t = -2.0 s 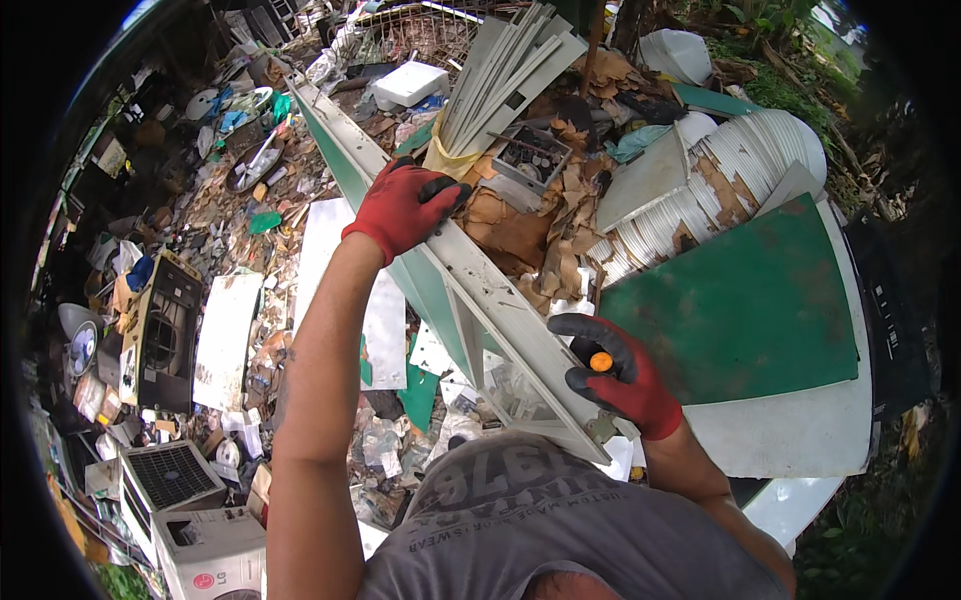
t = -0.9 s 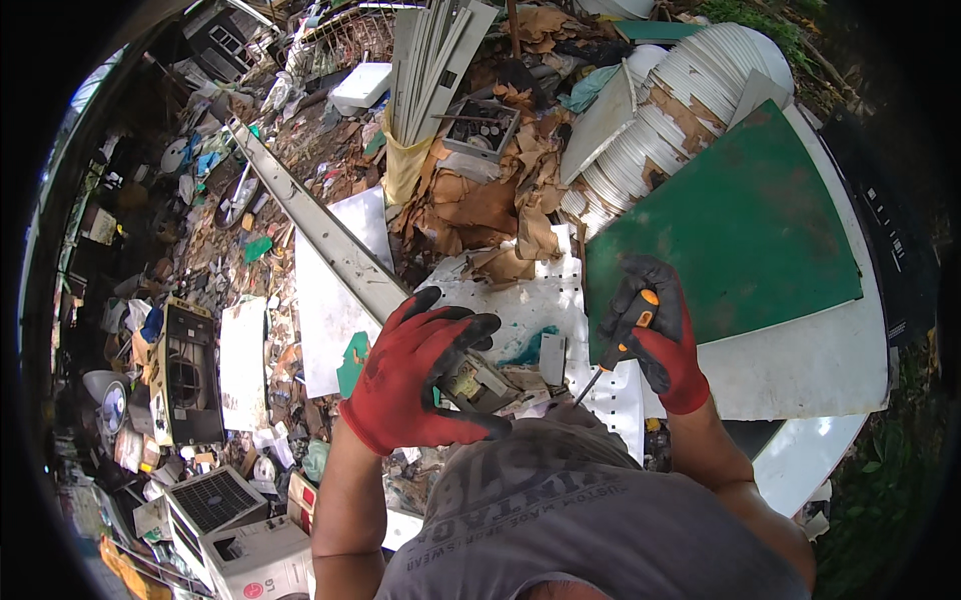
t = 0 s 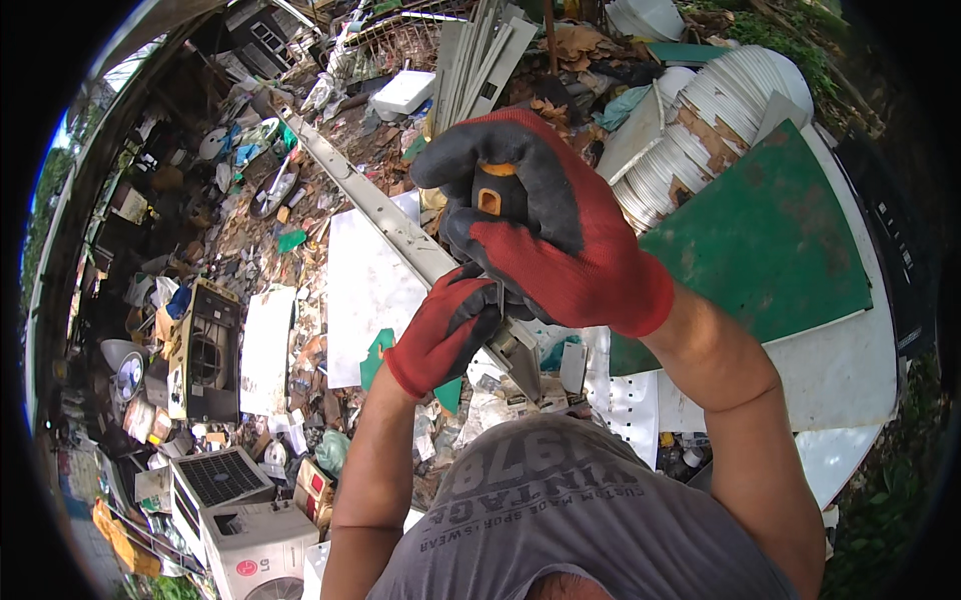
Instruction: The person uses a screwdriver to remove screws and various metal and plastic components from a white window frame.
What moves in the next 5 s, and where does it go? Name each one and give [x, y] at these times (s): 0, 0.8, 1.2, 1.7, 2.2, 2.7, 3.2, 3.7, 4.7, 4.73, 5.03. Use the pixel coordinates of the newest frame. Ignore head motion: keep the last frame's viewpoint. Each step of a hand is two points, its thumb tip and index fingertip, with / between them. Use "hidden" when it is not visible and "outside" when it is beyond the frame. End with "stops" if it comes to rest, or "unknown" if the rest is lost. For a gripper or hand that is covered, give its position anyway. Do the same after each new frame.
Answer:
white window frame with green panel: [405, 244] [391, 228] [427, 268] [385, 229] [390, 243] [391, 250] [401, 256] [375, 262] [353, 245] [343, 259] [373, 250]
black and orange screwdriver: [495, 217] [474, 237] [427, 191] [472, 238] [453, 237] [439, 241] [454, 218] [453, 250] [441, 235] [430, 251] [443, 266]
left hand: [477, 329]/[495, 291] [484, 322]/[512, 303] [474, 323]/[489, 301] [484, 327]/[509, 292] [490, 318]/[502, 284] [484, 326]/[504, 294] [489, 330]/[506, 300] [519, 290]/[525, 284] [513, 290]/[520, 279] [511, 293]/[515, 279] [501, 304]/[509, 289]
right hand: [489, 217]/[427, 156] [433, 216]/[398, 187] [391, 217]/[376, 194] [423, 228]/[389, 217] [435, 182]/[404, 217] [397, 196]/[374, 218] [380, 217]/[383, 207] [415, 126]/[432, 185] [411, 201]/[428, 184] [425, 212]/[431, 173] [459, 265]/[400, 208]

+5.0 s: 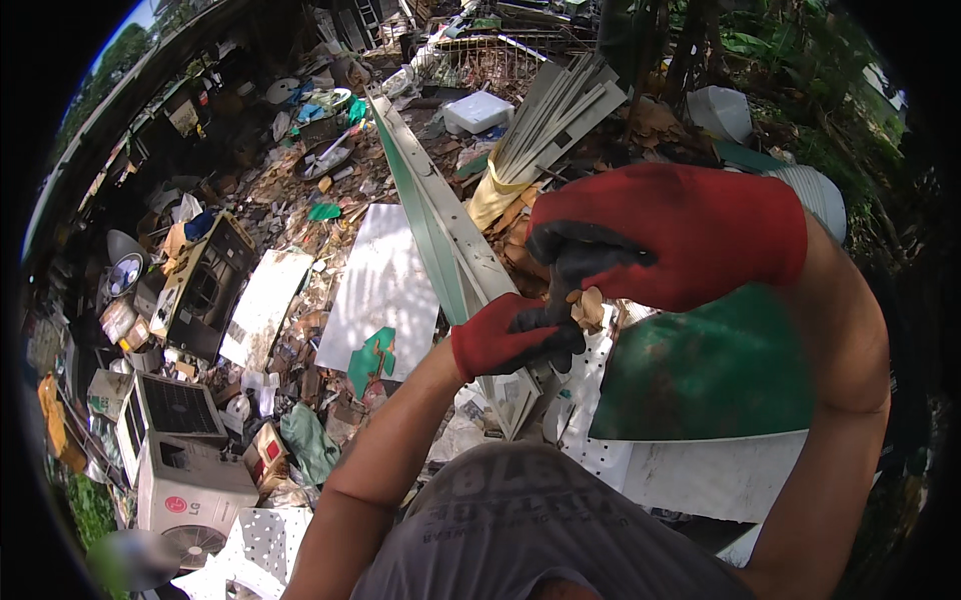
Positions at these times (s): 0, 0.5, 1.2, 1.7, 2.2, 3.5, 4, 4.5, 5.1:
black and orange screwdriver: [566, 280] [569, 281] [568, 285] [565, 290] [564, 286] [608, 295] [664, 385] [652, 355] [591, 280]
left hand: [554, 332]/[560, 323] [553, 334]/[560, 331] [553, 329]/[554, 320] [555, 332]/[559, 323] [548, 339]/[558, 328] [532, 374]/[544, 326] [519, 344]/[528, 323] [530, 326]/[549, 314] [530, 334]/[552, 321]
right hand: [584, 283]/[542, 223] [580, 289]/[544, 247] [596, 269]/[557, 226] [599, 262]/[546, 231] [600, 282]/[539, 246] [565, 348]/[565, 308] [601, 361]/[610, 331] [596, 364]/[602, 333] [558, 328]/[550, 304]

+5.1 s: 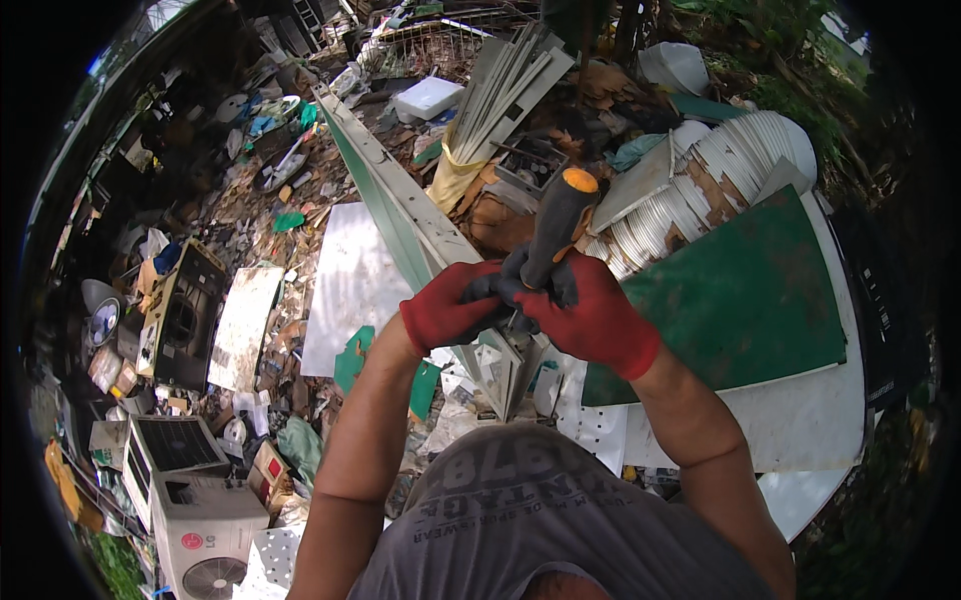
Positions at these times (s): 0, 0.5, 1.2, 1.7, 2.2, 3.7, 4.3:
black and orange screwdriver: [550, 243] [519, 250] [506, 275] [494, 279] [510, 240] [509, 255] [520, 264]
left hand: [497, 308]/[518, 292] [495, 331]/[516, 298] [511, 329]/[527, 301] [517, 327]/[530, 301] [520, 324]/[522, 305] [528, 319]/[530, 301] [515, 316]/[528, 297]
right hand: [521, 298]/[510, 274] [511, 311]/[502, 288] [468, 213]/[448, 232] [486, 199]/[470, 220] [521, 261]/[493, 204] [573, 250]/[504, 220] [549, 254]/[479, 220]

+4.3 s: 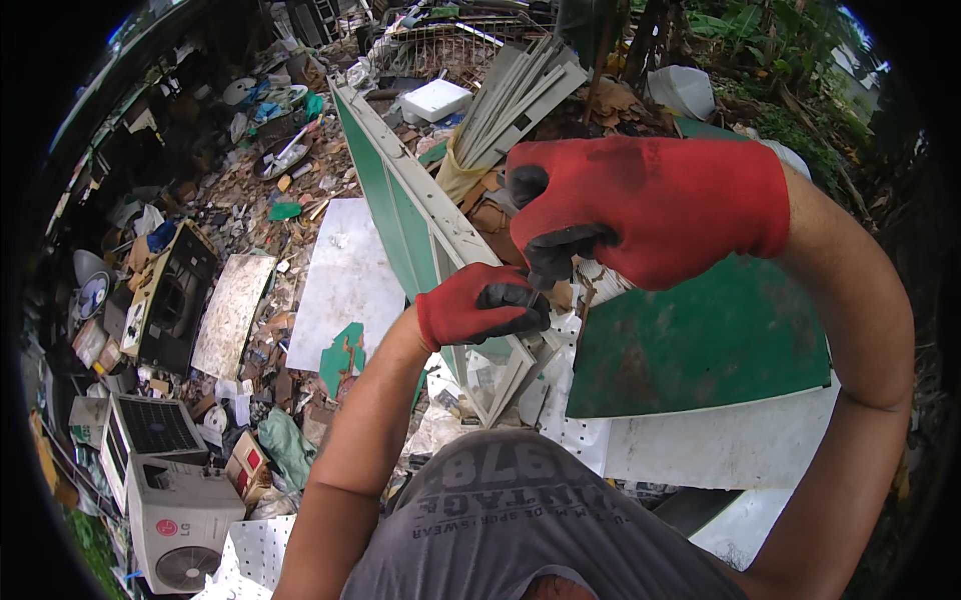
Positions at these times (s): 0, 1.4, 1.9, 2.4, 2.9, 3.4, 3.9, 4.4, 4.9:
white window frame with green panel: [425, 232] [433, 221] [429, 226] [431, 220] [446, 218] [466, 232] stops
black and orange screwdriver: [547, 267] [574, 251] [659, 268] [586, 365] [598, 375] [588, 440] [612, 411] [599, 428] [588, 424]
left hand: [523, 319]/[535, 302] [521, 343]/[527, 295] [515, 330]/[518, 304] [485, 293]/[499, 273] [524, 365]/[548, 285] [534, 374]/[550, 313] [538, 365]/[552, 314] [541, 369]/[554, 311] [539, 361]/[553, 312]
right hand: [575, 260]/[510, 221] [546, 316]/[547, 277] [590, 303]/[596, 272] [547, 337]/[552, 303] [565, 336]/[569, 308] [595, 441]/[593, 380] [618, 445]/[612, 391] [603, 455]/[597, 417] [598, 447]/[588, 411]

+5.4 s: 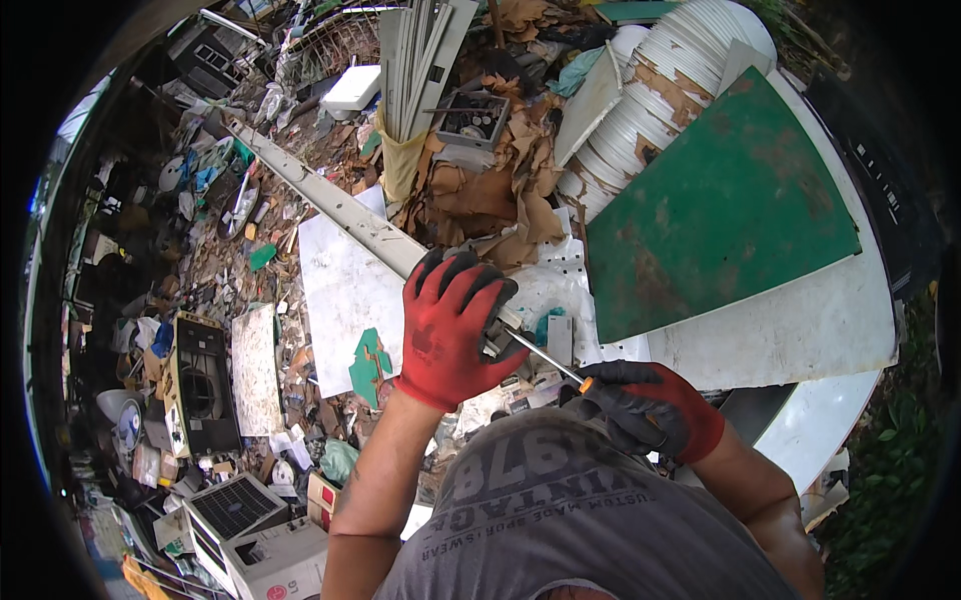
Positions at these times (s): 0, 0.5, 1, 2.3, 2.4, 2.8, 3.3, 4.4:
white window frame with green panel: [372, 240] [380, 236] [385, 227] [391, 227] [392, 229] stops
black and orange screwdriver: [596, 391] [597, 386] [608, 380] [623, 375] [626, 365] [616, 382] [613, 379] [619, 361]
left hand: [515, 344]/[504, 287] [516, 339]/[508, 288] [522, 330]/[514, 278] [530, 322]/[523, 267] [530, 323]/[523, 268] [526, 324]/[520, 272] [519, 329]/[514, 276] [530, 321]/[522, 261]
right hand: [610, 397]/[583, 385] [615, 424]/[591, 360] [624, 413]/[613, 367] [646, 415]/[637, 371] [649, 406]/[648, 370] [647, 417]/[639, 378] [653, 416]/[651, 377] [630, 374]/[618, 363]

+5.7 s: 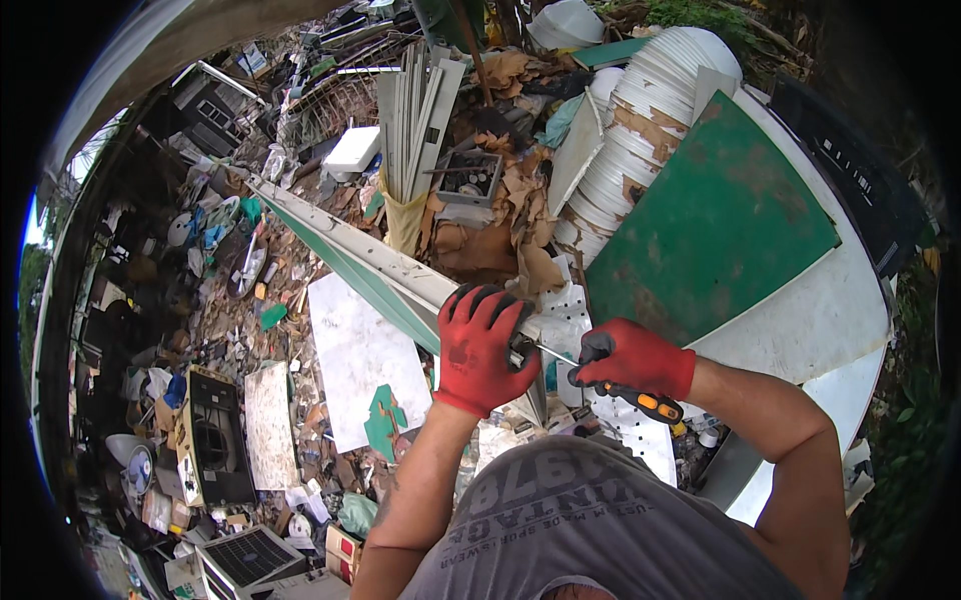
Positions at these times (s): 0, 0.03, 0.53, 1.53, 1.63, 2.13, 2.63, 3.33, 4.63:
white window frame with green panel: [402, 285] [402, 286] [402, 282] [403, 281] [404, 281] [400, 284] [397, 285] [381, 290] [365, 281]
black and orange screwdriver: [619, 388] [618, 389] [556, 371] [548, 361] [548, 363] [532, 365] [523, 370] [516, 311] [462, 302]
left hand: [528, 352]/[520, 304] [528, 353]/[520, 304] [530, 354]/[523, 308] [523, 361]/[518, 310] [523, 364]/[518, 311] [523, 376]/[512, 314] [515, 383]/[488, 306] [430, 336]/[437, 300] [431, 318]/[421, 296]
right hand: [580, 378]/[589, 376] [580, 379]/[588, 376] [550, 381]/[556, 347] [525, 372]/[545, 336] [525, 373]/[543, 338] [521, 383]/[525, 364] [519, 385]/[519, 368] [502, 336]/[497, 289] [478, 320]/[459, 297]

